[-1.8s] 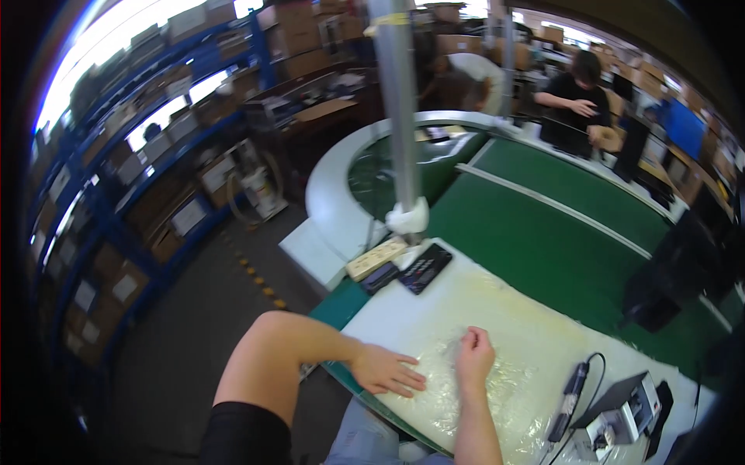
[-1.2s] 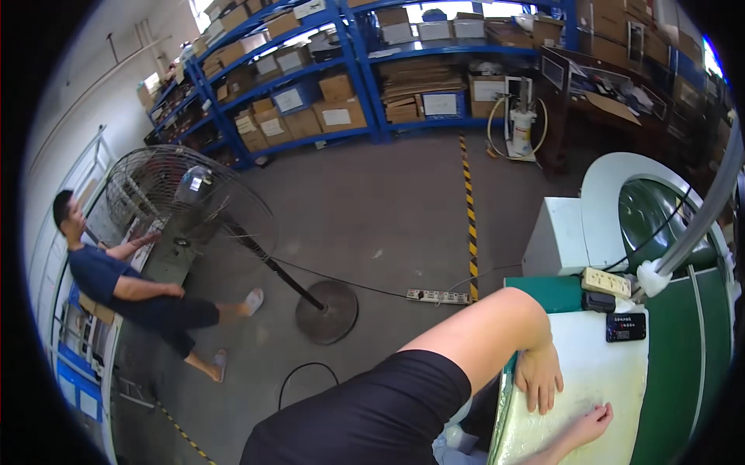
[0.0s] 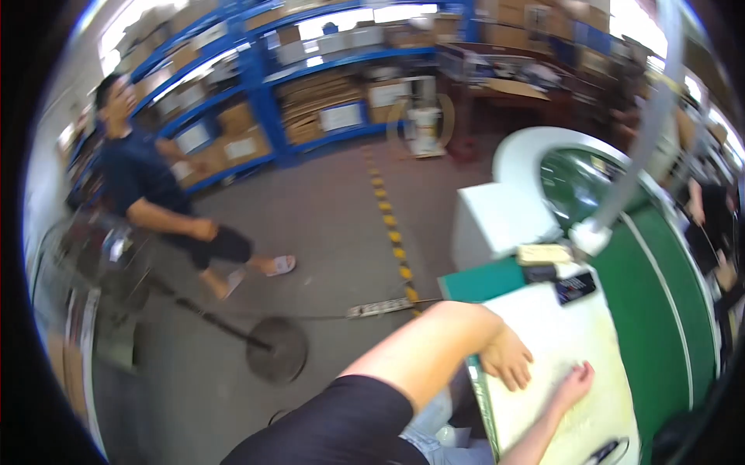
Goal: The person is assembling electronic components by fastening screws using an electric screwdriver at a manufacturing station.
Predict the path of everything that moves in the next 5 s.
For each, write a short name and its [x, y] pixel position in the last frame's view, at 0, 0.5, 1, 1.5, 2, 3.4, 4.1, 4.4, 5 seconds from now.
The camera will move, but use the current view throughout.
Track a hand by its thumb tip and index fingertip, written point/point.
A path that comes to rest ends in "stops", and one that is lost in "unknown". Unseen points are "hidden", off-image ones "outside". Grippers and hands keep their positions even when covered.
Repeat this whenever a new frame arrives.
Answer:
left hand: [496, 379]/[511, 391] [483, 375]/[502, 392] stops
right hand: [583, 368]/[586, 362] [573, 368]/[572, 364] [568, 364]/[569, 361] stops

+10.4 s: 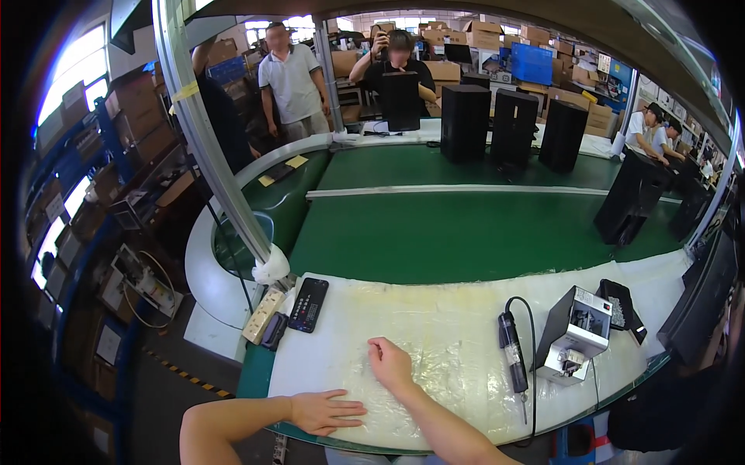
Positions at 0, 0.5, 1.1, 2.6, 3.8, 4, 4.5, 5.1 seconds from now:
black speaker cabinet: [402, 101] [402, 101] [402, 101] [405, 167] [347, 376] [352, 390] [357, 387] [401, 392]
black corded electric screwdriver: [513, 352] [513, 352] [513, 352] [513, 352] [513, 352] [513, 352] [503, 346] [633, 362]
right hand: [372, 347]/[372, 342] [373, 347]/[371, 343] [374, 347]/[374, 342] [380, 342]/[378, 338] [454, 327]/[439, 320] [471, 360]/[470, 352] [503, 355]/[517, 338] [629, 354]/[663, 331]

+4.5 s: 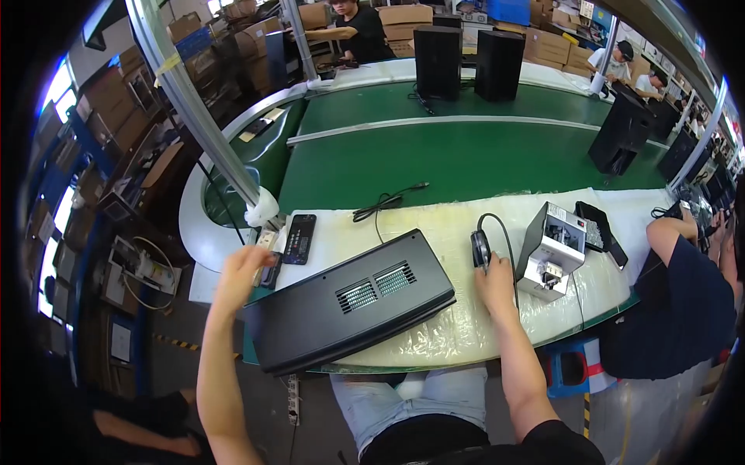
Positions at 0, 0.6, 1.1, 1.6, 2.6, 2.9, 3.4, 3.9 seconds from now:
black speaker cabinet: [349, 305] [389, 303] [382, 312] [384, 310] [381, 310] [379, 307] [384, 298] [387, 308]
black corded electric screwdriver: [483, 262] [608, 272] [594, 259] [565, 180] [519, 178] [500, 170] [604, 241] [602, 241]
left hand: [262, 247]/[271, 258] [460, 280]/[450, 243] [473, 285]/[464, 248] [469, 282]/[459, 247] [472, 282]/[463, 250] [469, 282]/[458, 253] [414, 280]/[410, 246] [376, 302]/[365, 272]
right hand: [484, 270]/[496, 254] [602, 263]/[635, 244] [595, 248]/[607, 234] [576, 161]/[597, 111] [504, 173]/[529, 134] [481, 160]/[498, 143] [598, 227]/[618, 223] [607, 227]/[618, 206]

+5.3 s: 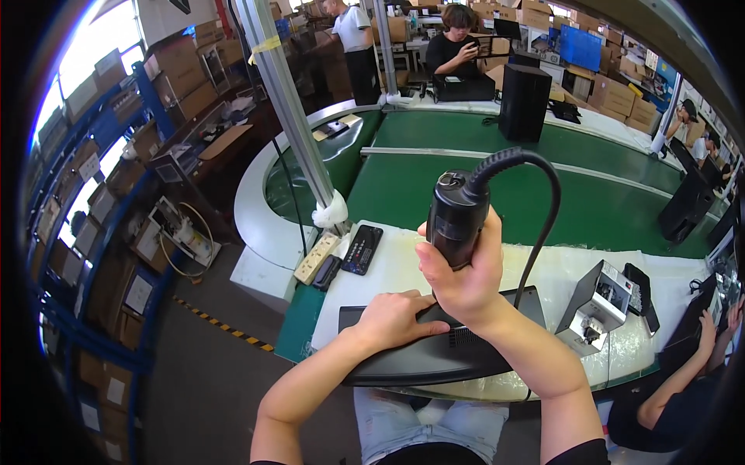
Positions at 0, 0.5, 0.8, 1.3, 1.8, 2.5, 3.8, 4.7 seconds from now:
black speaker cabinet: [440, 341] [442, 340] [436, 336] [422, 344] [528, 336] [522, 299] [525, 300] [482, 310]
black corded electric screwdriver: [455, 227] [594, 241] [672, 328] [649, 340] [649, 311] [724, 200] [660, 108] [636, 310]
left hand: [446, 332]/[433, 305] [434, 322]/[428, 296] [322, 292]/[349, 307] [284, 269]/[308, 301] [504, 234]/[472, 250] [576, 254]/[559, 220] [575, 249]/[560, 224] [452, 223]/[445, 234]
right hand: [417, 246]/[458, 192] [583, 235]/[615, 179] [684, 318]/[696, 304] [655, 332]/[667, 325] [646, 302]/[663, 298] unknown

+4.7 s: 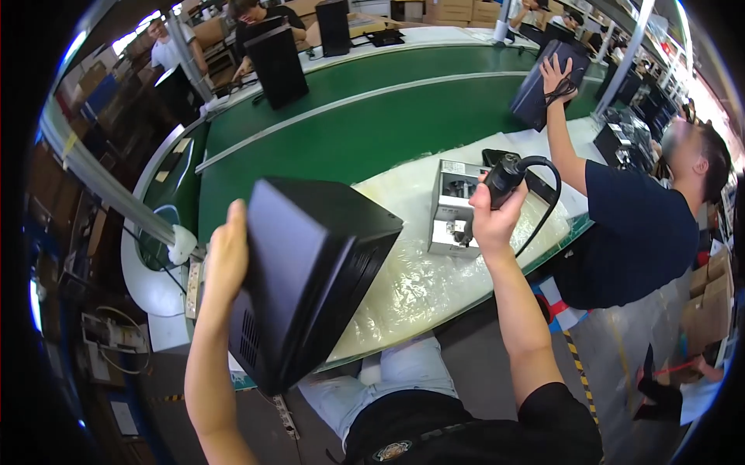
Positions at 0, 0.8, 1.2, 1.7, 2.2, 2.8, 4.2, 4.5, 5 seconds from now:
black speaker cabinet: [305, 273] [323, 281] [320, 280] [319, 279] [318, 278] [318, 272] [328, 273] [327, 274] [328, 264]
black corded electric screwdriver: [495, 195] [263, 156] [238, 169] [238, 176] [474, 161] [496, 188] [179, 253] [184, 239] [509, 193]
left hand: [235, 211]/[246, 220] [303, 274]/[288, 259] [303, 274]/[290, 264] [306, 273]/[291, 266] [261, 336]/[240, 329] [262, 330]/[254, 316] [283, 316]/[269, 308] [278, 318]/[269, 308] [257, 321]/[253, 307]
right hand: [480, 187]/[505, 168] [241, 155]/[264, 117] [216, 182]/[231, 136] [217, 186]/[231, 138] [460, 149]/[470, 126] [481, 184]/[506, 168] [173, 281]/[173, 227] [174, 258]/[177, 201] [497, 185]/[520, 171]

